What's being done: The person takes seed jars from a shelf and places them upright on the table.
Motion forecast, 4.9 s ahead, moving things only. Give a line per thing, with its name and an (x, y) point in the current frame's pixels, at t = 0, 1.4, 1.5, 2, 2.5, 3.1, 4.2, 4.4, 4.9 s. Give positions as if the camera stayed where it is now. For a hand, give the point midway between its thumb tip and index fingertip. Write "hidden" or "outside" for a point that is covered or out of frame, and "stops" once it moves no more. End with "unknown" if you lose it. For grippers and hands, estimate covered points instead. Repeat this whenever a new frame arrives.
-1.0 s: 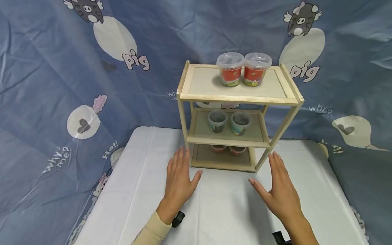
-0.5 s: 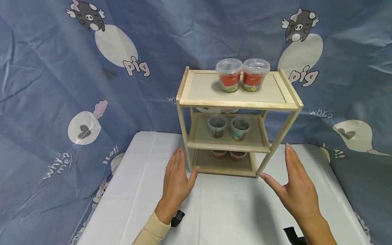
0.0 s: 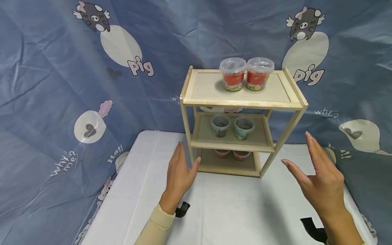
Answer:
clear seed jar with red label: (259, 73) (259, 73) (259, 73) (259, 73) (259, 73) (259, 73) (281, 74) (285, 77) (295, 91)
left hand: (186, 150) (188, 140) stops
right hand: (292, 149) (290, 77) (286, 73) (270, 71) (258, 65) (256, 64) (281, 66) (286, 70) (297, 87)

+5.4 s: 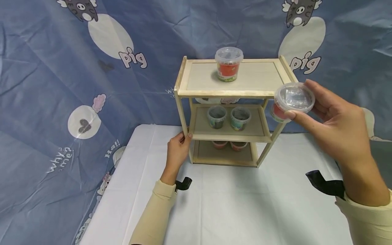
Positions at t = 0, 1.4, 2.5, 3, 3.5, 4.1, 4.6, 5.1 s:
clear seed jar with red label: (292, 102) (287, 184) (281, 202) stops
right hand: (292, 99) (287, 181) (282, 201) (283, 204) (281, 205) (282, 206) (283, 205) (291, 196)

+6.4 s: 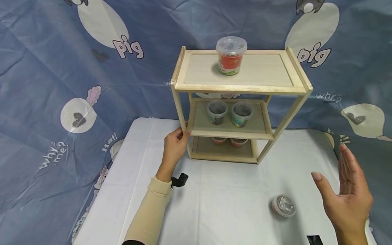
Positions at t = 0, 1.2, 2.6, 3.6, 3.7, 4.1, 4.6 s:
right hand: (325, 160) (351, 116) (294, 64) (251, 50) (247, 48) (236, 47) (227, 46)

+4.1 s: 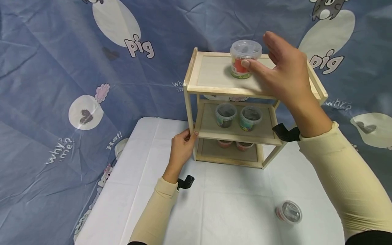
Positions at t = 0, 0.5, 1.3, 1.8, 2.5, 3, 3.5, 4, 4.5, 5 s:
clear seed jar with red label: (245, 59) (245, 58) (244, 55) (253, 51) (269, 61) (285, 90) (287, 116) (289, 147) (282, 176) (278, 183)
right hand: (251, 50) (242, 49) (239, 50) (246, 49) (262, 60) (282, 90) (285, 119) (286, 149) (279, 175) (275, 183)

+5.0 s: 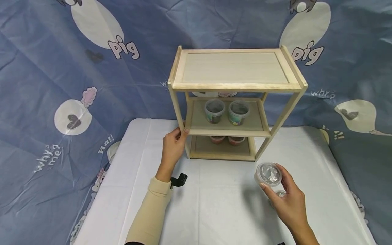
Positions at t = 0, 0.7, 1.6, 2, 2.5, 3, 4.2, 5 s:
clear seed jar with red label: (268, 175) (261, 185) (256, 189) (254, 192) (255, 193) (258, 196) stops
right hand: (265, 175) (258, 185) (252, 189) (250, 191) (250, 194) (255, 197) (256, 191) (259, 176)

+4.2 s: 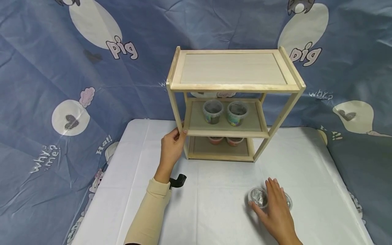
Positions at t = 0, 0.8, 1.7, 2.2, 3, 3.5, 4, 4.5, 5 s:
right hand: (254, 192) (257, 176) (257, 164) (253, 160) (248, 154) (244, 153) (239, 151) (238, 150) (237, 149)

